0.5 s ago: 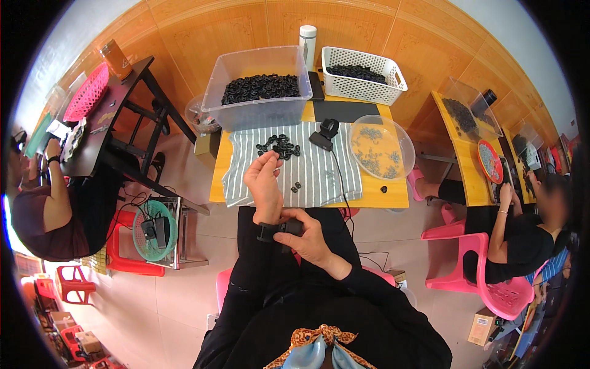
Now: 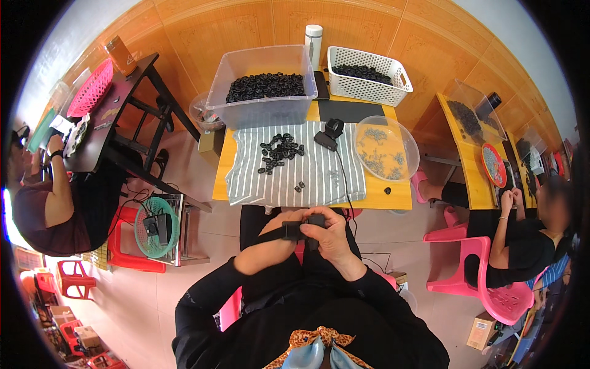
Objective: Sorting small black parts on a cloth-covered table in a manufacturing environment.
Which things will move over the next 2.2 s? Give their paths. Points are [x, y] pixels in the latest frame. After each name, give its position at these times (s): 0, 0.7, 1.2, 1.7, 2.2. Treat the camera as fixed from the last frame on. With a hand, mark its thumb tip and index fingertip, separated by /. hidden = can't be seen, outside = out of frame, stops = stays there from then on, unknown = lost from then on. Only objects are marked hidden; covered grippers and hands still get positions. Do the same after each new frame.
black wrist camera with strap and cable: [304, 230] [311, 205] [281, 203] [236, 102] [260, 79]
left hand: [301, 224]/[307, 209] [283, 256]/[291, 238] [299, 207]/[293, 185] [257, 117]/[252, 100] [260, 92]/[255, 90]
right hand: [301, 229]/[305, 214] [315, 206]/[316, 195] [301, 196]/[296, 184] [332, 149]/[333, 140] [332, 150]/[334, 138]

